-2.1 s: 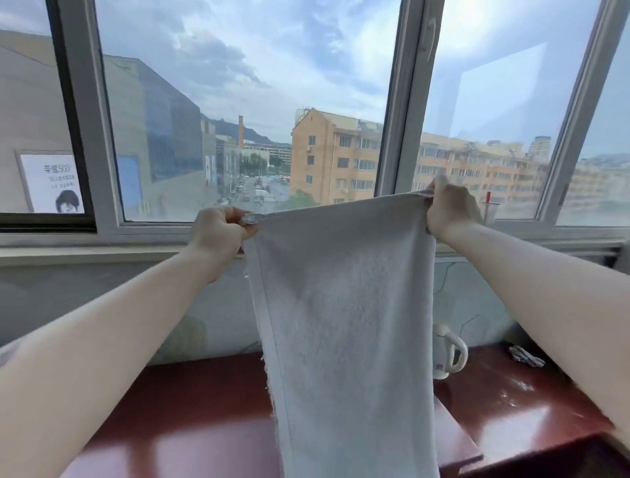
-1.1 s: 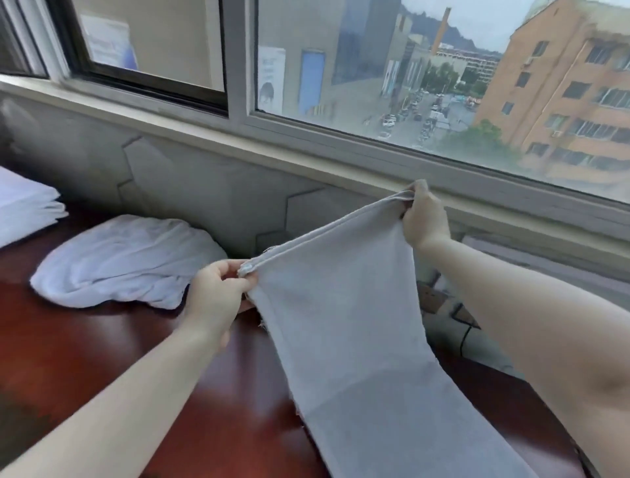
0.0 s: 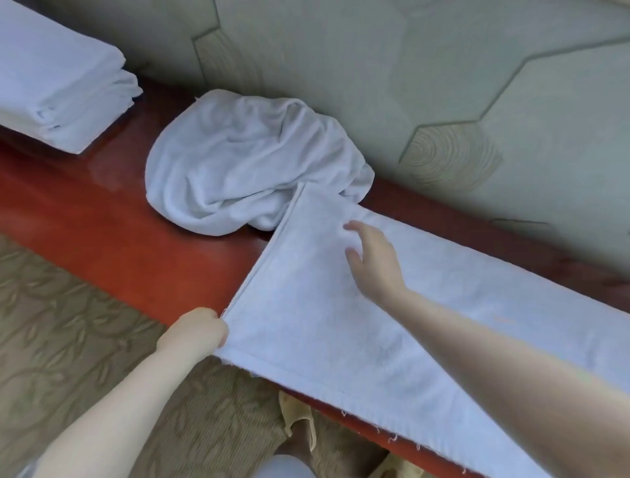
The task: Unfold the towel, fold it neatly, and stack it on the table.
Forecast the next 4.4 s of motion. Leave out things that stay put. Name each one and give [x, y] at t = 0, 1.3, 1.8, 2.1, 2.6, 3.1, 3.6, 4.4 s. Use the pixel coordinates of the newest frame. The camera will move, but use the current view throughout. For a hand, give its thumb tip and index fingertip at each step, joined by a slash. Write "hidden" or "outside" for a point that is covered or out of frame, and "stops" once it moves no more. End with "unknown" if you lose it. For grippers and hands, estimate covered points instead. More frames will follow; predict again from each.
white towel: [453, 345] [447, 319] [525, 385] [567, 397] [598, 430] [518, 376] [502, 368] [566, 419]
left hand: [209, 341]/[213, 337] [577, 409]/[596, 378] outside outside outside [583, 285]/[598, 310] [567, 299]/[557, 311] outside
right hand: [352, 251]/[346, 228] outside outside outside outside outside outside outside

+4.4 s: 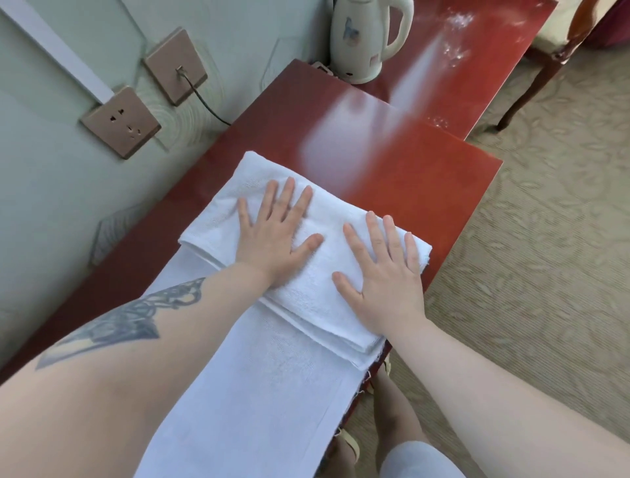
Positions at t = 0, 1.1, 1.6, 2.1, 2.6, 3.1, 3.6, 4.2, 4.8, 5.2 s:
white towel: [281, 315] [276, 255] [228, 332] [219, 373] [195, 372] [201, 408] [200, 391] [208, 397] [287, 424] [297, 466]
left hand: [318, 232]/[306, 186] [287, 133]/[301, 119] [150, 209]/[162, 196] [44, 404]/[78, 378] [253, 435]/[212, 390] [114, 446]/[99, 398] [143, 378]/[91, 372] outside outside outside
right hand: [339, 271]/[353, 227] [400, 196]/[412, 187] [335, 354]/[338, 316] outside [271, 397]/[247, 361] [191, 476]/[169, 451] [157, 353]/[117, 333] [280, 328]/[262, 276] [375, 364]/[375, 337] [368, 440]/[351, 414]

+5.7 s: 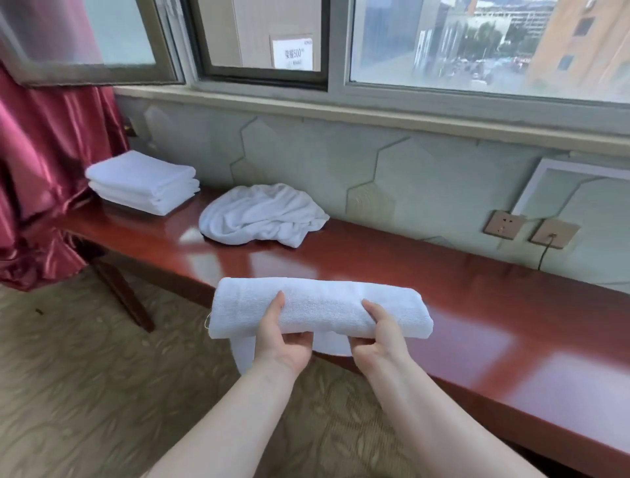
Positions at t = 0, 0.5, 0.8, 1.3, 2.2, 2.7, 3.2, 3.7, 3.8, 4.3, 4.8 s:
white towel: [320, 309] [185, 172] [166, 130] [127, 132] [110, 120] [122, 120] [137, 165] [136, 126] [132, 119] [136, 160] [139, 166]
left hand: [293, 290]/[296, 294] [133, 145]/[142, 157] [122, 109]/[138, 120] [92, 120]/[100, 126] [79, 104]/[91, 113] [99, 102]/[110, 110] [109, 163]/[122, 168] [114, 113]/[127, 116] [109, 110]/[120, 112] [100, 154]/[111, 152] [99, 164]/[105, 165]
right hand: [353, 300]/[359, 301] [220, 150]/[227, 154] [195, 107]/[199, 110] [147, 115]/[156, 122] [120, 106]/[132, 114] [130, 110]/[142, 118] [135, 170]/[155, 176] [142, 121]/[148, 122] [137, 117]/[145, 117] [135, 170]/[154, 176] [144, 176]/[154, 177]

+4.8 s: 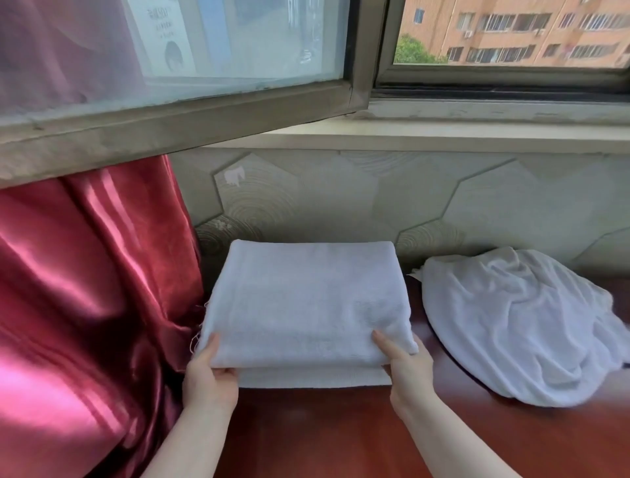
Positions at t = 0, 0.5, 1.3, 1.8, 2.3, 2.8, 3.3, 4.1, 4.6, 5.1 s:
left hand: [222, 332]/[218, 321] [307, 300]/[302, 271] [296, 260]/[288, 240] [276, 259]/[267, 241] [278, 286]/[267, 258] [269, 305]/[258, 283] [276, 285]/[264, 257] [281, 279]/[273, 256] [286, 291]/[269, 269] [582, 434]/[559, 385]
right hand: [372, 335]/[383, 326] [312, 319]/[314, 284] [344, 262]/[348, 238] [357, 262]/[366, 247] [368, 285]/[374, 259] [369, 309]/[381, 277] [357, 289]/[365, 263] [345, 279]/[350, 256] [413, 355]/[418, 327] outside

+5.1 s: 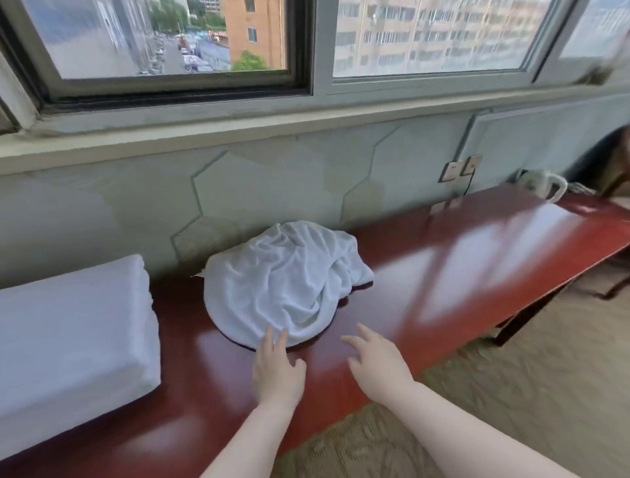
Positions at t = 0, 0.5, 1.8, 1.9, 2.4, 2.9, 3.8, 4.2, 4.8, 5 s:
white towel: [281, 281] [288, 280] [420, 223] [421, 218] [432, 254] [434, 234] [473, 251] [467, 240] [455, 262] [461, 260]
left hand: [295, 356]/[283, 325] [315, 330]/[305, 327] [414, 201]/[421, 205] [419, 183]/[411, 191] [438, 191]/[440, 192] [456, 231]/[441, 219] [506, 146]/[498, 154] [457, 208]/[459, 186] [449, 266]/[440, 259] [451, 287]/[414, 308]
right hand: [351, 354]/[339, 331] [373, 316]/[357, 302] [485, 137]/[468, 143] [481, 134]/[471, 135] [466, 239]/[463, 251] [479, 145]/[467, 166] [485, 227]/[472, 208] [534, 148]/[529, 143] [502, 216]/[497, 207] [493, 234]/[484, 225]

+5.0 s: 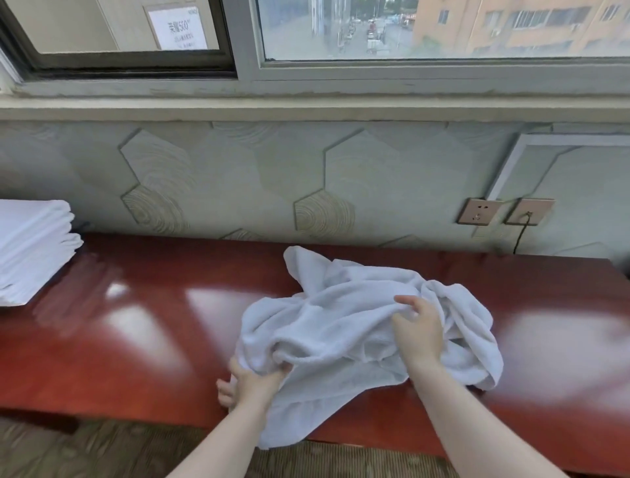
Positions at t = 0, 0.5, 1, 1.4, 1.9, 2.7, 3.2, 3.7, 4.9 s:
white towel: [359, 333] [375, 333] [321, 326] [286, 322] [224, 321] [193, 319] [246, 346] [290, 343] [319, 323]
left hand: [290, 357]/[233, 355] [300, 346]/[297, 338] [107, 318]/[107, 320] [280, 326]/[280, 297] [217, 324]/[193, 300] [237, 358]/[239, 339] [268, 360]/[246, 324] [310, 344]/[294, 312] [382, 359]/[362, 312]
right hand: [399, 318]/[394, 300] [317, 346]/[305, 326] [436, 290]/[476, 281] [310, 325]/[310, 318] [292, 318]/[297, 324] [278, 328]/[282, 338] [363, 336]/[392, 315] [330, 356]/[343, 319] [444, 351]/[455, 326]

